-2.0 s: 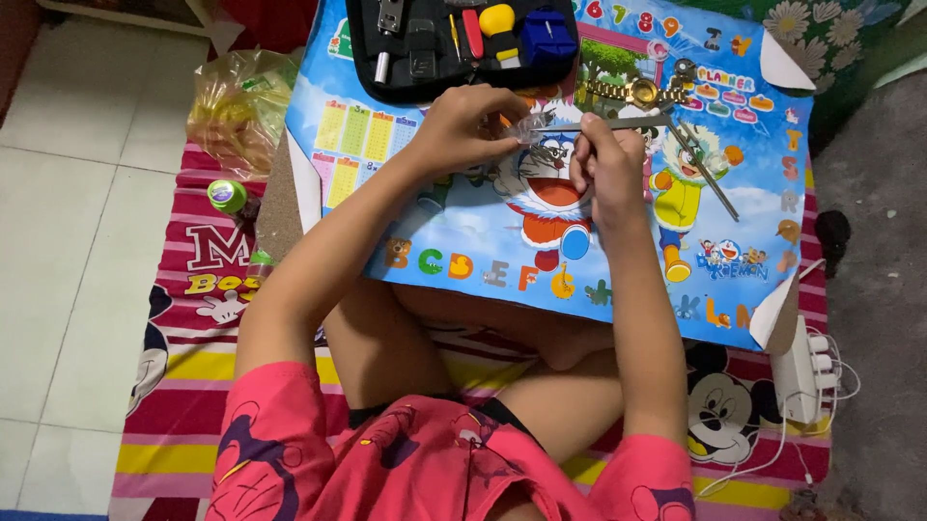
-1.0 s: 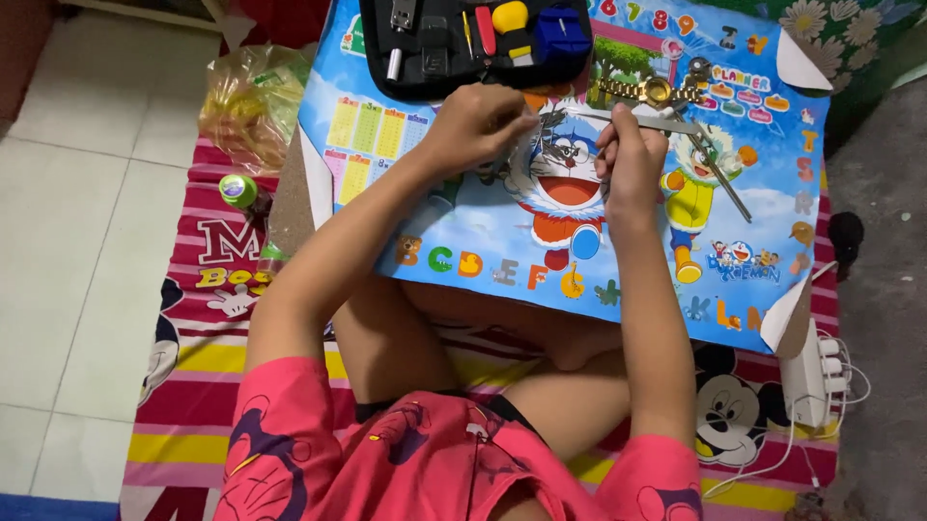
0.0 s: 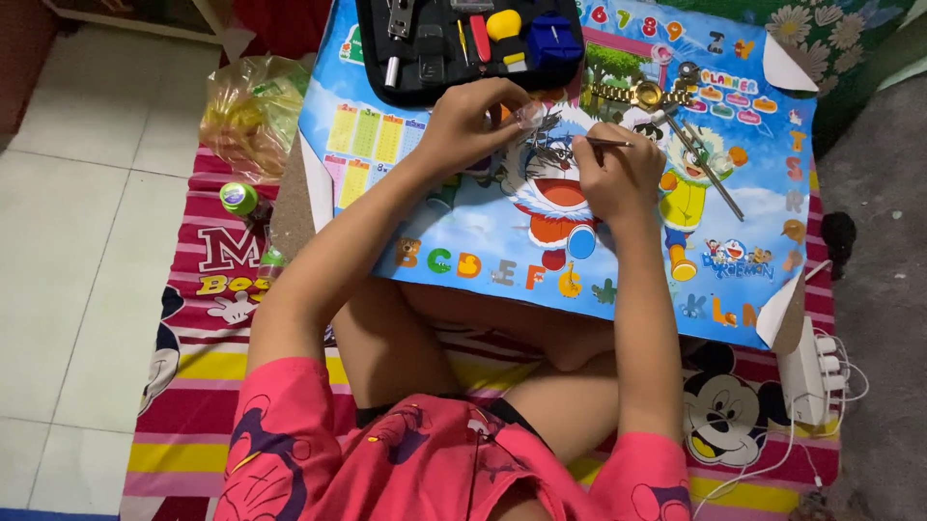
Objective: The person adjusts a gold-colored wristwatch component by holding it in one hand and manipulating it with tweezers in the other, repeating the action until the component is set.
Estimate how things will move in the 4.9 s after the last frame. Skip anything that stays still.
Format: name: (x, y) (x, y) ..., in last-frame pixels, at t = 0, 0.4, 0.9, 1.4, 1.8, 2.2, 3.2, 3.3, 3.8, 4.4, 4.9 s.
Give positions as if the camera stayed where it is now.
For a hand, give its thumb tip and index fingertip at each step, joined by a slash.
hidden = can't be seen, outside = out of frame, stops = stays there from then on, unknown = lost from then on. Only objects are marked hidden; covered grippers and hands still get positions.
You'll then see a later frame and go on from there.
metal tweezers: (598, 140) (601, 140) (599, 142) (598, 140) (612, 133) (616, 134) (593, 136) (596, 137) (624, 127) (610, 138) (603, 141)
small clear plastic container: (530, 114) (513, 97) (514, 103) (517, 105) (518, 107) (530, 127) (528, 131) (527, 129) (519, 117) (525, 122) (516, 88)
left hand: (528, 122)/(526, 107) (516, 110)/(513, 93) (523, 113)/(512, 99) (518, 115)/(514, 99) (519, 118)/(515, 100) (521, 137)/(527, 115) (523, 135)/(527, 124) (528, 133)/(527, 126) (524, 118)/(521, 115) (516, 130)/(511, 118) (520, 101)/(509, 88)
right hand: (580, 139)/(587, 156) (583, 138)/(585, 153) (579, 134)/(575, 162) (579, 135)/(578, 171) (596, 123)/(579, 162) (600, 124)/(584, 169) (578, 129)/(557, 168) (581, 125)/(560, 165) (607, 119)/(586, 154) (591, 138)/(587, 157) (584, 140)/(577, 157)

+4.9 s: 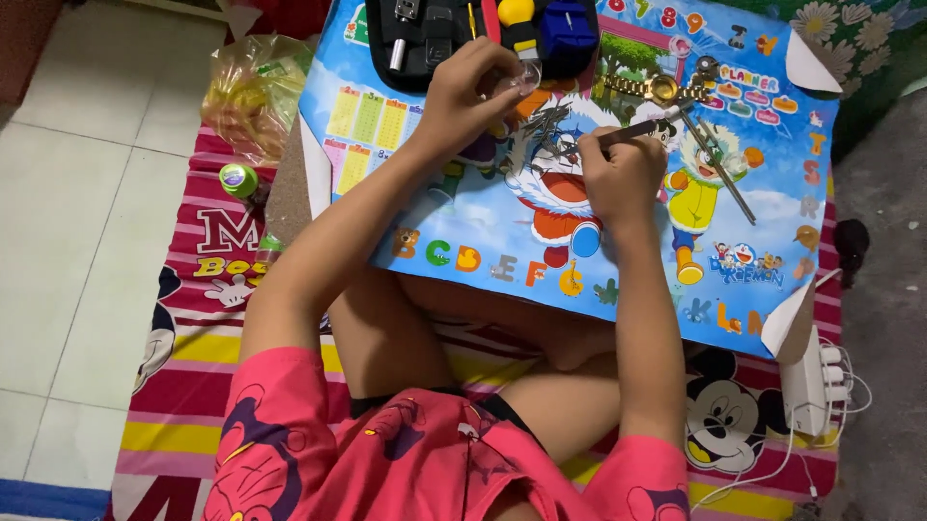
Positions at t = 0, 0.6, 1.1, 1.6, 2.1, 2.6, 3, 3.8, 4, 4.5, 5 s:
metal tweezers: (611, 137) (587, 150) (593, 153) (587, 159) (568, 168) (570, 162) (571, 157) (573, 159) (568, 163) (572, 161) (633, 145)
small clear plastic container: (524, 78) (532, 80) (539, 94) (541, 96) (539, 96) (537, 93) (537, 92) (540, 93) (540, 92) (539, 87) (547, 113)
left hand: (528, 92)/(517, 78) (525, 97)/(524, 75) (529, 112)/(530, 83) (532, 107)/(529, 84) (533, 106)/(533, 81) (531, 107)/(527, 82) (528, 107)/(527, 82) (532, 106)/(530, 84) (533, 104)/(529, 84) (531, 101)/(527, 80) (531, 118)/(534, 100)
right hand: (592, 135)/(584, 153) (572, 151)/(569, 156) (577, 149)/(568, 160) (564, 152)/(563, 167) (551, 160)/(559, 180) (552, 152)/(561, 179) (550, 148)/(553, 166) (549, 155)/(552, 173) (548, 157)/(556, 182) (553, 156)/(557, 169) (617, 125)/(587, 154)

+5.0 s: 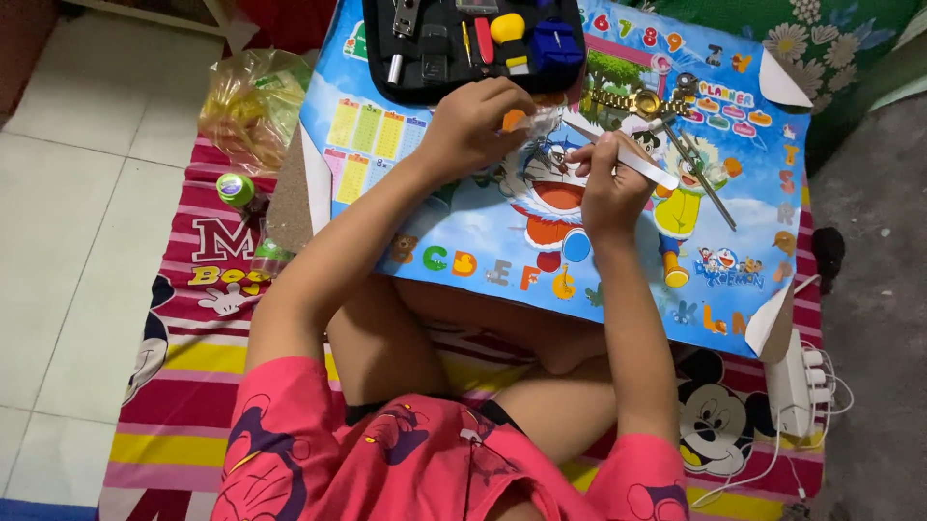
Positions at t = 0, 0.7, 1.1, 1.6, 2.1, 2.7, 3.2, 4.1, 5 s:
metal tweezers: (623, 155) (595, 156) (579, 171) (591, 175) (549, 183) (571, 176) (621, 148) (589, 167) (585, 161)
small clear plastic container: (540, 123) (530, 129) (538, 131) (536, 122) (523, 96) (529, 87) (539, 118) (530, 95) (533, 100)
left hand: (525, 128)/(528, 111) (527, 136)/(528, 122) (528, 140)/(530, 124) (520, 122)/(520, 117) (511, 106)/(504, 95) (519, 98)/(506, 87) (524, 129)/(520, 112) (521, 108)/(512, 99) (525, 113)/(514, 103)
right hand: (607, 135)/(579, 163) (582, 140)/(558, 167) (560, 151)/(565, 180) (568, 156)/(558, 187) (530, 173)/(543, 190) (553, 159)/(566, 189) (604, 130)/(580, 169) (562, 173)/(577, 177) (560, 167)/(576, 176)

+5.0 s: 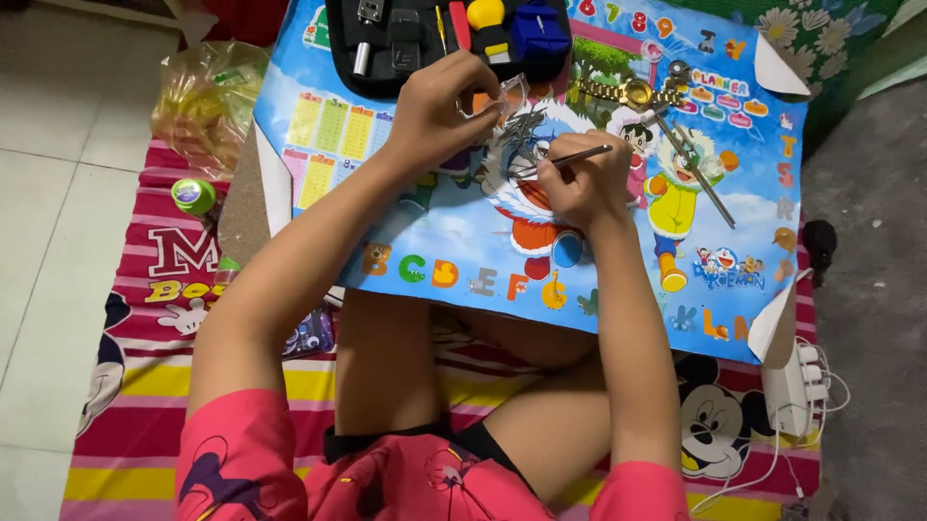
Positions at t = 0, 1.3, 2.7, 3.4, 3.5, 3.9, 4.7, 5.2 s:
metal tweezers: (568, 159) (558, 147) (611, 130) (563, 160) (562, 159) (559, 159) (619, 134) (619, 129)
right hand: (541, 166)/(559, 175) (535, 150)/(540, 174) (584, 116)/(561, 158) (539, 149)/(543, 177) (540, 148)/(543, 179) (540, 149)/(547, 179) (597, 120)/(565, 151) (601, 111)/(561, 150)

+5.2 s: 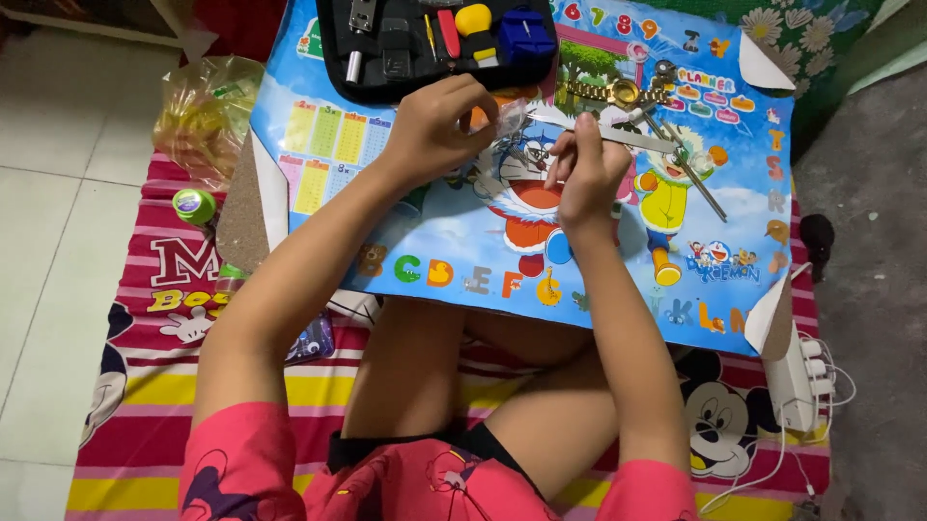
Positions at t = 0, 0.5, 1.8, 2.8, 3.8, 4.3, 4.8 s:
metal tweezers: (608, 133) (571, 162) (558, 156) (563, 158) (606, 143) (585, 163) (598, 161)
small clear plastic container: (508, 117) (500, 98) stops
right hand: (590, 117)/(553, 156) (546, 168)/(541, 178) (540, 162)/(542, 187) (543, 158)/(543, 185) (578, 145)/(572, 176) (561, 154)/(566, 179) (569, 157)/(572, 189)

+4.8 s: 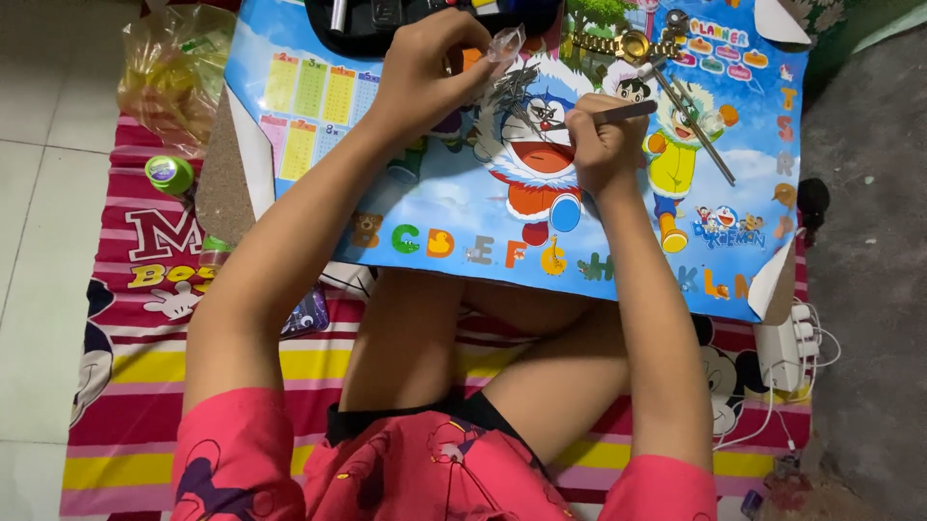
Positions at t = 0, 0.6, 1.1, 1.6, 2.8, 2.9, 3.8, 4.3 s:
metal tweezers: (608, 114) (597, 130) (606, 115) (625, 103) (598, 126) (597, 127) (592, 121) (585, 128)
small clear plastic container: (504, 46) (503, 45) (508, 50) (512, 75) (510, 42) (510, 43) (509, 43) (507, 51)
left hand: (499, 62)/(488, 55) (498, 60)/(485, 57) (496, 64)/(489, 59) (496, 81)/(494, 72) (495, 58)/(491, 48) (493, 59)/(489, 49) (494, 60)/(489, 51) (489, 66)/(486, 55)
right hand: (577, 110)/(578, 146) (568, 124)/(573, 148) (572, 111)/(569, 146) (597, 89)/(572, 113) (574, 117)/(573, 149) (572, 116)/(569, 150) (569, 111)/(560, 134) (563, 117)/(558, 133)

